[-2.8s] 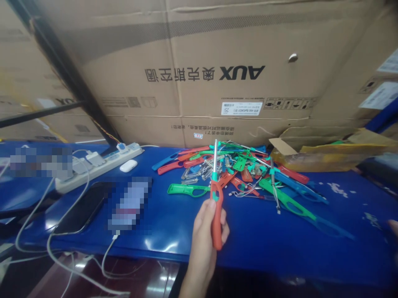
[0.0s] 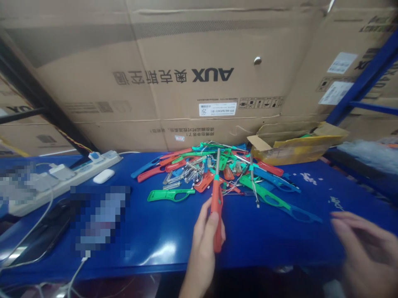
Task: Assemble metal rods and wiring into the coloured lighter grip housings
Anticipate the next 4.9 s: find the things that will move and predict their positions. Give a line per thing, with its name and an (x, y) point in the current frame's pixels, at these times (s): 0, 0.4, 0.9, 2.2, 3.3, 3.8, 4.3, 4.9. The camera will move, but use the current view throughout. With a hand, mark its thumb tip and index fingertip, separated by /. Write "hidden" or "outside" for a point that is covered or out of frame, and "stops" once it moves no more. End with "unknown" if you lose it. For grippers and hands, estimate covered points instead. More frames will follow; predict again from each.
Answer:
assembled red lighter with metal nozzle: (217, 199) (192, 200) (194, 198) (183, 199) (189, 204) (188, 200) (189, 195) (192, 196)
screwdriver with clear purple handle: hidden hidden hidden hidden hidden (280, 204) (265, 231) (247, 230)
left hand: (217, 207)/(217, 198) (193, 202)/(197, 194) (193, 203)/(198, 199) (189, 205)/(200, 205) (195, 206)/(198, 196) (180, 208)/(206, 234) (187, 206)/(205, 208) (189, 204)/(205, 207)

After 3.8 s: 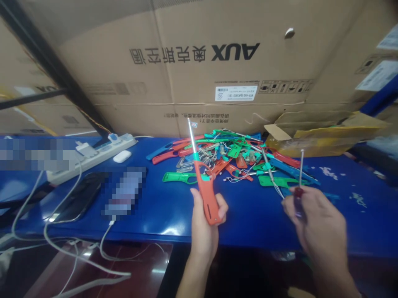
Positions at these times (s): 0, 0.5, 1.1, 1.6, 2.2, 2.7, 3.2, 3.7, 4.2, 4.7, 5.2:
assembled red lighter with metal nozzle: (205, 180) (205, 176) (207, 178) (206, 176) (207, 173) (208, 173) (211, 173) (208, 172) (210, 172) (206, 172) (206, 173)
screwdriver with clear purple handle: (299, 192) (282, 215) (263, 212) (259, 215) (260, 222) (257, 217) (255, 210) (255, 214) (255, 207) (251, 206) (251, 202)
left hand: (197, 186)/(221, 213) (203, 186)/(220, 190) (205, 184)/(220, 189) (204, 183)/(218, 188) (207, 182)/(220, 187) (208, 181)/(219, 187) (213, 181)/(221, 187) (213, 180)/(219, 185) (216, 182)/(222, 187) (210, 179)/(218, 184) (207, 180)/(218, 184)
right hand: (290, 190)/(284, 191) (284, 210)/(277, 212) (267, 204)/(263, 209) (258, 214)/(260, 207) (265, 219)/(273, 203) (263, 207)/(259, 205) (261, 197)/(255, 213) (266, 211)/(258, 207) (272, 203)/(269, 185) (264, 200)/(266, 188) (266, 197)/(261, 188)

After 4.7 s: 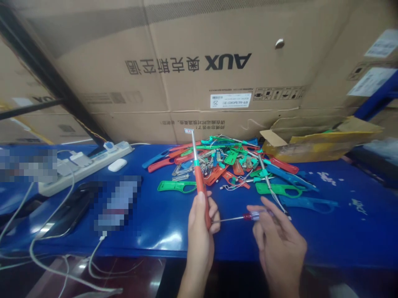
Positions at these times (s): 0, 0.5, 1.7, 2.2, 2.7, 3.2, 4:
right hand: (261, 211)/(262, 197) (263, 208)/(258, 197) (261, 210)/(254, 188) (261, 212)/(260, 188) (263, 208)/(258, 190) (256, 206)/(260, 189) (248, 212)/(250, 195)

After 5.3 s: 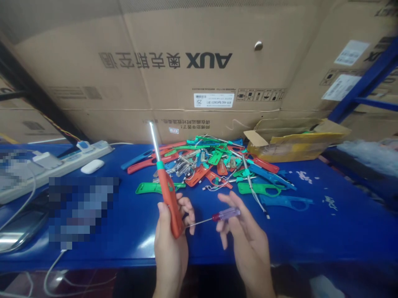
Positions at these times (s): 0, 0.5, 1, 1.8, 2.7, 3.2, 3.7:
assembled red lighter with metal nozzle: (167, 185) (171, 185) (171, 183) (250, 199) (257, 191) (255, 191) (249, 188)
screwdriver with clear purple handle: (217, 218) (220, 226) (224, 225) (205, 207) stops
left hand: (164, 200)/(182, 195) (170, 200)/(187, 197) (171, 203)/(186, 200) (221, 217)/(220, 203) unknown
right hand: (230, 213)/(225, 194) (227, 220)/(230, 219) (233, 208)/(240, 231) (230, 208)/(215, 201) (245, 200)/(247, 213) (247, 198)/(242, 208) (245, 197)/(240, 196)

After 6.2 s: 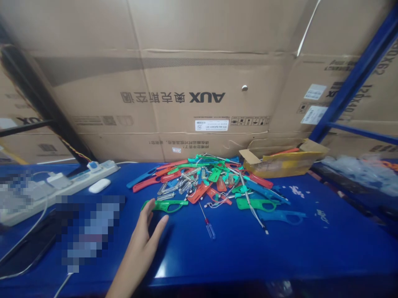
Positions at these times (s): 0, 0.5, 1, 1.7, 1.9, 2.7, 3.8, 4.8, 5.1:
screwdriver with clear purple handle: (208, 224) (208, 224) (208, 224) (208, 224) (208, 224) (208, 224) (198, 206) hidden hidden
green lighter housing half: (165, 206) (171, 210) (169, 217) (176, 205) (172, 195) (167, 213) stops
red lighter housing half: (199, 193) (199, 193) (199, 193) (199, 193) (199, 193) (202, 178) (221, 223) (216, 226) (216, 226)
left hand: (164, 216)/(154, 200) (164, 216)/(154, 201) (162, 225)/(164, 200) (178, 226)/(175, 204) (186, 210)/(187, 193) (205, 172)/(202, 180) (197, 211)/(197, 206) (210, 191)/(204, 197) (207, 184)/(200, 191)

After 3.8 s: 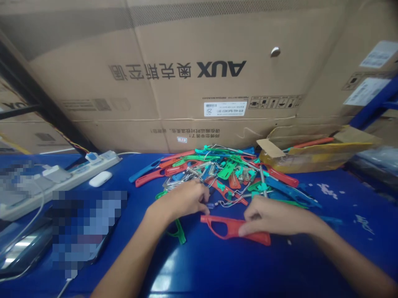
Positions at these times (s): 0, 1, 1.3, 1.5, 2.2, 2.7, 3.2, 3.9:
screwdriver with clear purple handle: (208, 206) hidden hidden hidden (182, 201) stops
metal rod with teal collar and wires: (252, 164) (252, 164) (252, 164) (252, 164) (254, 175) (247, 180) (245, 181) (245, 201)
left hand: (207, 211)/(207, 204) (223, 190)/(215, 195) (219, 183)/(210, 189) (217, 181)/(208, 188) (248, 199)/(244, 182) (240, 192)/(240, 185) (238, 195)/(241, 185) (203, 209)/(213, 203)
right hand: (240, 237)/(267, 234) (250, 194)/(251, 195) (244, 197)/(244, 196) (243, 200)/(245, 200) (251, 175)/(250, 176) (253, 177)/(251, 177) (240, 186)/(238, 186) (248, 215)/(241, 205)

